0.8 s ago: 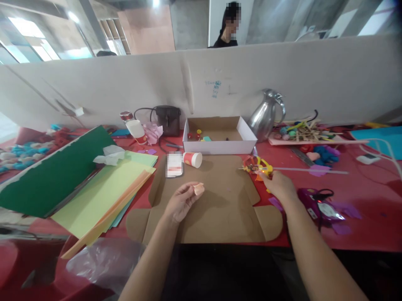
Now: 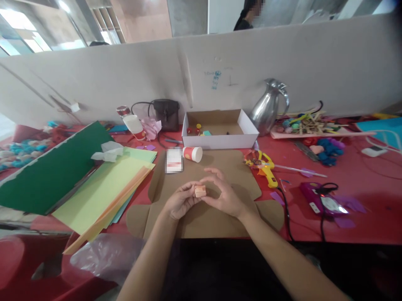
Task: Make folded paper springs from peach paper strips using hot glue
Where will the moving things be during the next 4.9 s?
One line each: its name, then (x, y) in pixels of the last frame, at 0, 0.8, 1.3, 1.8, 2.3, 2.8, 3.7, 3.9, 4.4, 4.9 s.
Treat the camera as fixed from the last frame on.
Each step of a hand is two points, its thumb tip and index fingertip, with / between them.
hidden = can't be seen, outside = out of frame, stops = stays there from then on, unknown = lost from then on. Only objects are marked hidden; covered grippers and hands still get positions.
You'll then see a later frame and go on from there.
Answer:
folded peach paper spring: (200, 191) (202, 191) (201, 185) (201, 188) (201, 189) (201, 188) (202, 191) (201, 191) (209, 187) (207, 187)
left hand: (196, 189)/(200, 184) (198, 186)/(204, 186) (200, 188)/(201, 183) (200, 189)/(202, 185) (200, 189)/(201, 188) (199, 189)/(200, 187) (199, 192)/(199, 182) (203, 199)/(201, 183) (207, 202)/(204, 182) (200, 196)/(198, 185)
right hand: (205, 197)/(201, 184) (205, 195)/(205, 191) (206, 193)/(207, 182) (207, 191)/(206, 189) (205, 191)/(204, 190) (205, 191)/(203, 190) (204, 197)/(201, 185) (205, 197)/(203, 186) (214, 194)/(214, 183) (216, 195)/(216, 182)

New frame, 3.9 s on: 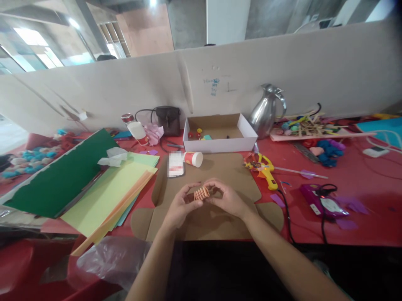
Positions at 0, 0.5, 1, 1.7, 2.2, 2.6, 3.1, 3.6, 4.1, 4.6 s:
folded peach paper spring: (202, 193) (209, 189) (207, 189) (201, 191) (198, 190) (198, 191) (201, 190) (204, 191) (203, 192) (204, 181)
left hand: (203, 201)/(201, 186) (207, 204)/(204, 184) (200, 198)/(199, 188) (198, 196)/(198, 187) (186, 196)/(187, 183) (195, 197)/(200, 180) (194, 192)/(198, 181) (204, 200)/(200, 180) (200, 194)/(200, 191) (202, 184)/(202, 179)
right hand: (205, 199)/(203, 189) (214, 196)/(214, 185) (216, 197)/(216, 184) (220, 195)/(213, 180) (214, 200)/(210, 187) (210, 197)/(204, 190) (204, 203)/(203, 180) (210, 196)/(204, 188) (209, 198)/(201, 188) (206, 183)/(201, 180)

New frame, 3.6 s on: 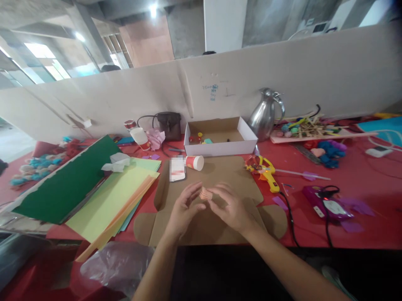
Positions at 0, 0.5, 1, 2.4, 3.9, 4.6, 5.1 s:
folded peach paper spring: (205, 195) (204, 196) (204, 185) (206, 186) (204, 190) (214, 170) (212, 167)
long creased peach paper sheet: (120, 216) (120, 216) (120, 216) (120, 216) (120, 216) (120, 216) (131, 209)
left hand: (206, 204)/(202, 184) (202, 198)/(201, 195) (204, 188)/(204, 182) (207, 188)/(207, 185) (206, 192)/(205, 187) (151, 189)/(153, 183) (119, 213)/(117, 210)
right hand: (211, 200)/(206, 191) (210, 201)/(203, 192) (208, 186)/(202, 184) (209, 187)/(207, 187) (206, 192)/(206, 192) (225, 173)/(215, 168) (218, 194)/(211, 196)

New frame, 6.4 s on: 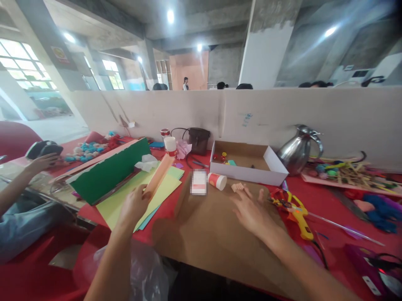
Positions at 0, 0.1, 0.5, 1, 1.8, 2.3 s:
long creased peach paper sheet: (156, 181) (162, 195) (209, 212) (221, 218) (227, 218) (227, 217)
left hand: (149, 192)/(151, 189) (165, 194)/(167, 193) (214, 212)/(211, 205) (221, 217)/(218, 211) (226, 213)/(219, 211) (216, 211)/(215, 208)
right hand: (240, 205)/(232, 201) (235, 202)/(230, 205) (214, 229)/(212, 215) (232, 227)/(229, 228) (259, 226)/(254, 225) (268, 219)/(257, 212)

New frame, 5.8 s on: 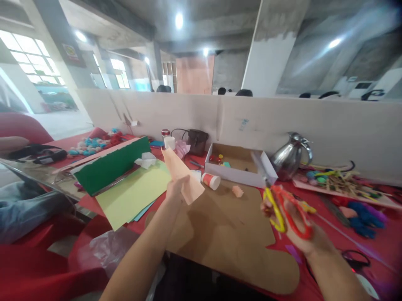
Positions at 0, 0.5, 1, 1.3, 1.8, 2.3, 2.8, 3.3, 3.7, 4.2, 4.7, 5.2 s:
long creased peach paper sheet: (182, 176) (181, 175) (180, 174) (193, 176) (195, 171) (195, 171) (205, 175) (207, 179) (208, 184) (208, 193) (219, 216) (225, 223)
red and yellow scissors: (275, 197) (225, 226) (225, 223) (233, 218) (240, 227) (244, 229) (245, 228) (244, 226) (248, 229) (257, 223) (265, 222) (254, 224)
right hand: (283, 199)/(270, 200) (234, 235)/(220, 228) (239, 228)/(224, 229) (254, 222)/(230, 224) (271, 231)/(234, 226) (274, 234)/(238, 231) (275, 232)/(239, 229) (274, 228)/(240, 230) (282, 238)/(242, 234) (287, 232)/(245, 222) (274, 216)/(255, 210) (238, 231)/(239, 221)

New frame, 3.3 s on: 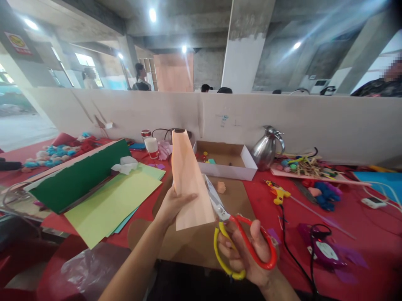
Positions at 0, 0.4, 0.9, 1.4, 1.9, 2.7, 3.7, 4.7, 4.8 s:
long creased peach paper sheet: (190, 181) (190, 185) (191, 194) (204, 216) (209, 223) (209, 210) (169, 172) (180, 171) (187, 174)
red and yellow scissors: (229, 222) (233, 224) (240, 217) (248, 214) (237, 218) (239, 206) (220, 243) (224, 237) (223, 232)
left hand: (197, 195)/(194, 185) (197, 197)/(195, 189) (197, 204)/(196, 197) (195, 192)/(196, 187) (202, 194)/(205, 185) (209, 223)/(203, 209) (176, 183)/(170, 180) (183, 186)/(178, 176) (189, 190)/(183, 178)
right hand: (255, 220)/(225, 227) (261, 228)/(226, 230) (265, 222)/(228, 218) (254, 208)/(238, 204) (222, 229)/(223, 218) (221, 210)/(230, 199) (237, 240)/(208, 243) (243, 227)/(210, 236) (244, 224)/(210, 233)

